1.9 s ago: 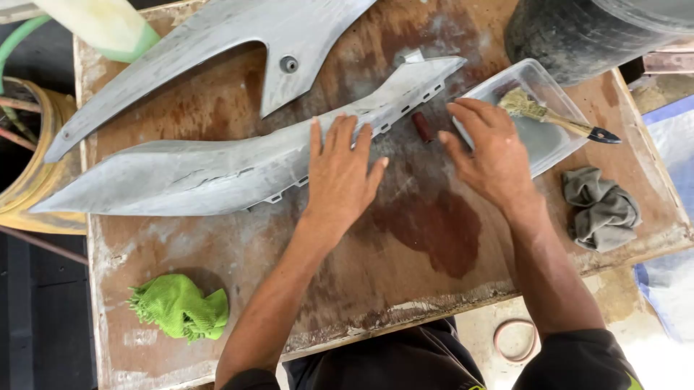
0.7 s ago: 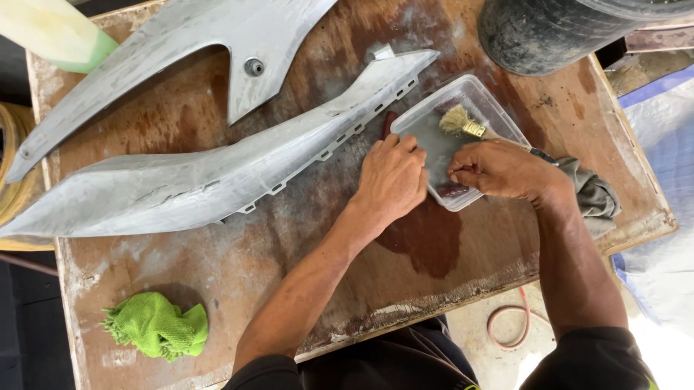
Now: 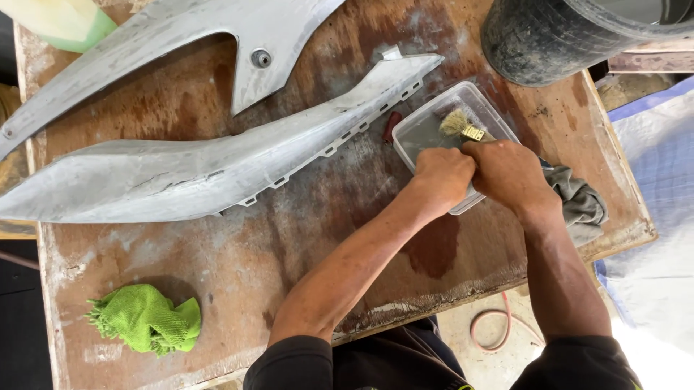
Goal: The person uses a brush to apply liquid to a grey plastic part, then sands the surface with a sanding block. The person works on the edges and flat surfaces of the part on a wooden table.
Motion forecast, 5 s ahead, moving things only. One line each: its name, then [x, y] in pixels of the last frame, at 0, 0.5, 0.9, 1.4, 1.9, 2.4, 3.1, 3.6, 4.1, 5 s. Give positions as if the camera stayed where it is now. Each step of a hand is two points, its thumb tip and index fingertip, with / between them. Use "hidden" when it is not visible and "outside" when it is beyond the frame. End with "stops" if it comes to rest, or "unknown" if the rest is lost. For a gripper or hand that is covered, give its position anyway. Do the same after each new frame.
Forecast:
wooden paintbrush with black tip: [486, 139] [469, 143] [474, 152] [464, 181] [446, 170] [242, 172] [147, 193] [275, 107] [178, 145] [272, 127]
maroon curled sandpaper piece: hidden hidden hidden hidden hidden hidden [197, 158] [216, 151] hidden hidden
left hand: [456, 184]/[449, 184] [436, 169]/[445, 154] [427, 160]/[439, 139] [432, 164]/[433, 141] [428, 158]/[437, 143] [268, 148]/[261, 136] [216, 157]/[207, 140] [230, 150]/[221, 136] [267, 145]/[260, 126] [208, 141]/[201, 135]
right hand: [476, 169]/[477, 167] [475, 168]/[468, 138] [469, 165]/[467, 144] [459, 164]/[438, 160] [467, 139]/[463, 124] [334, 98]/[317, 98] [265, 141]/[256, 138] [338, 92]/[328, 85] [316, 108]/[304, 102] [335, 100]/[329, 95]

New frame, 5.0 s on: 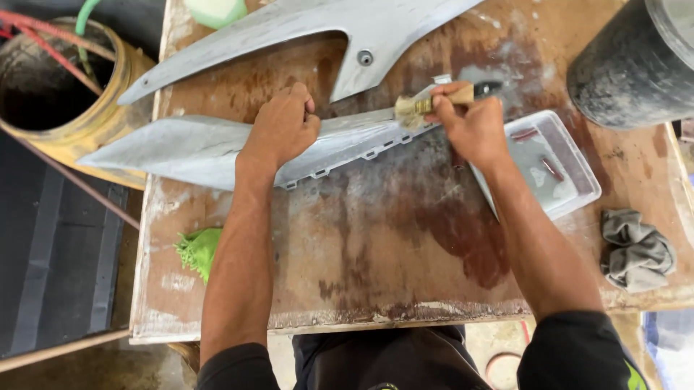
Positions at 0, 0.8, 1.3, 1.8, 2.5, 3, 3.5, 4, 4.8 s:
wooden paintbrush with black tip: [447, 100] [533, 86] [391, 115] [333, 117] [557, 157] [428, 132] [206, 102] [463, 123] [530, 202]
maroon curled sandpaper piece: hidden [371, 119] [327, 100] [258, 163] [357, 152] [235, 168] [210, 185] [280, 143] [464, 148]
left hand: [310, 118]/[305, 112] [373, 123]/[373, 112] [318, 88]/[317, 70] [244, 155]/[238, 144] [362, 151]/[363, 139] [242, 155]/[232, 141] [201, 182]/[193, 171] [287, 150]/[279, 136] [460, 152]/[466, 133]
right hand: [431, 105]/[426, 99] [526, 90]/[519, 89] [376, 121]/[368, 114] [322, 128]/[313, 126] [550, 149]/[554, 167] [402, 148]/[392, 137] [182, 117]/[185, 118] [441, 130]/[432, 127] [554, 219]/[520, 192]

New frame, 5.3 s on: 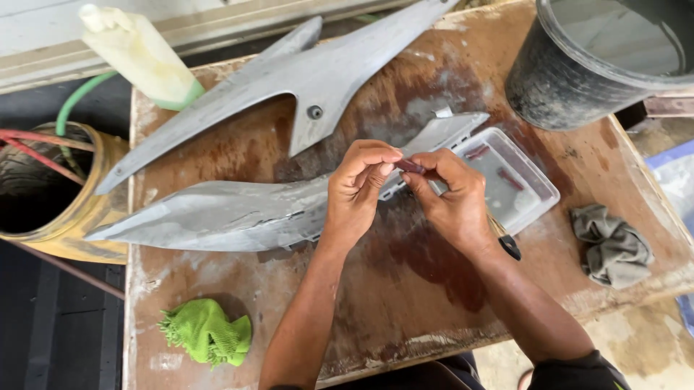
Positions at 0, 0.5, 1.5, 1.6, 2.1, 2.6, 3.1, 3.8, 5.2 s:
maroon curled sandpaper piece: [408, 166] [363, 167] [343, 175] [348, 181] [369, 190] [376, 186] [386, 185] [394, 213] [346, 193]
left hand: [390, 161]/[400, 155] [356, 163]/[353, 167] [338, 201]/[331, 138] [343, 208]/[348, 152] [349, 212]/[361, 145] [369, 191]/[356, 176] [381, 192]/[374, 191] [386, 213]/[398, 195] [279, 180]/[281, 191]
right hand: [401, 178]/[411, 166] [376, 173]/[363, 170] [362, 190]/[343, 154] [362, 191]/[348, 152] [359, 206]/[342, 178] [379, 193]/[364, 185] [383, 191]/[369, 182] [386, 231]/[383, 239] [337, 211]/[332, 182]

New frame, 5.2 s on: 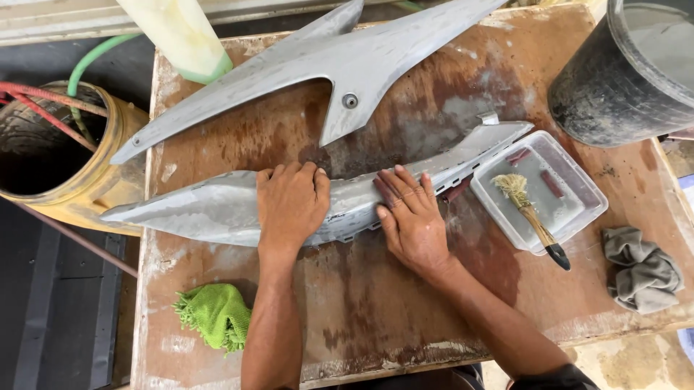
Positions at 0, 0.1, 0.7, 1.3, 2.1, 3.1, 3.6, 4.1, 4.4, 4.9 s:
long grey plastic fairing with slotted tabs: [323, 208] [322, 209] [294, 207] [310, 209] [292, 219] [274, 231] stops
maroon curled sandpaper piece: [387, 190] [403, 181] [413, 171] [411, 168] [443, 159] [426, 159] [416, 167] [440, 156] [440, 157] [407, 177]
left hand: [319, 171]/[316, 183] [319, 172]/[314, 184] [327, 172]/[314, 180] [313, 161]/[304, 179] [366, 215]/[339, 182] [359, 213]/[336, 191] stops
right hand: [377, 208]/[374, 177] [394, 195]/[393, 173] [404, 188]/[404, 165] [404, 180]/[401, 161] [434, 169]/[431, 151] [421, 174]/[419, 155] [410, 182]/[406, 164] [431, 171]/[433, 154] [433, 167]/[431, 151] [403, 189]/[395, 174]

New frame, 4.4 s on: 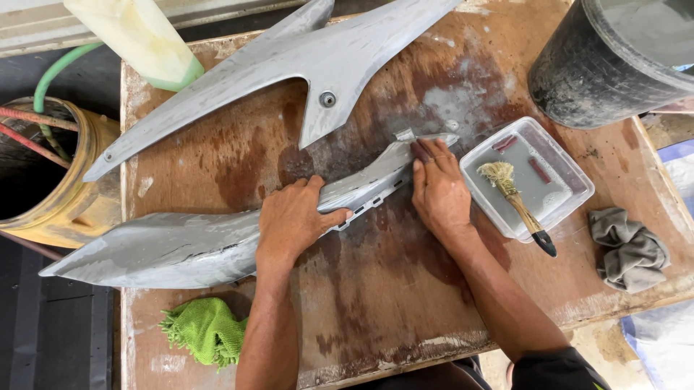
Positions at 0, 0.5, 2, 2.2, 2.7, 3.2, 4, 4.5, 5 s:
maroon curled sandpaper piece: [422, 152] [390, 175] [422, 155] [387, 172] [422, 147] [406, 157] [375, 184] [378, 171] [379, 151]
left hand: [345, 215]/[319, 194] [345, 213]/[320, 191] [335, 224]/[316, 197] [330, 223]/[310, 198] [330, 223]/[309, 200] [341, 213]/[321, 192] [341, 207]/[320, 191] [339, 211]/[320, 193] [338, 214]/[322, 190]
right hand: [415, 162]/[412, 145] [387, 187]/[377, 172] [419, 164]/[413, 147] [384, 184]/[376, 166] [416, 158]/[417, 142] [401, 174]/[398, 161] [370, 199]/[361, 182] [376, 185]/[369, 170] [375, 164]/[373, 150]

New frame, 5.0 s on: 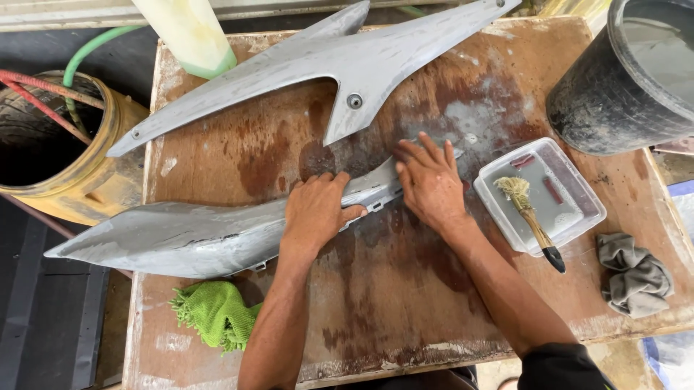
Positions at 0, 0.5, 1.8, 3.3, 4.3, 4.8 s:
long grey plastic fairing with slotted tabs: [265, 230] [262, 230] [256, 231] [272, 227] [273, 226] [260, 212]
maroon curled sandpaper piece: [403, 155] [384, 165] [449, 151] [437, 175] [432, 181] [440, 180]
left hand: [357, 212]/[343, 187] [357, 214]/[345, 186] [358, 212]/[346, 185] [367, 202]/[348, 178] [362, 216]/[362, 172] [360, 206]/[354, 170]
right hand: [399, 166]/[397, 153] [381, 172]/[379, 169] [443, 161]/[443, 144] [430, 186]/[428, 171] [423, 190]/[421, 175] [432, 189]/[431, 173]

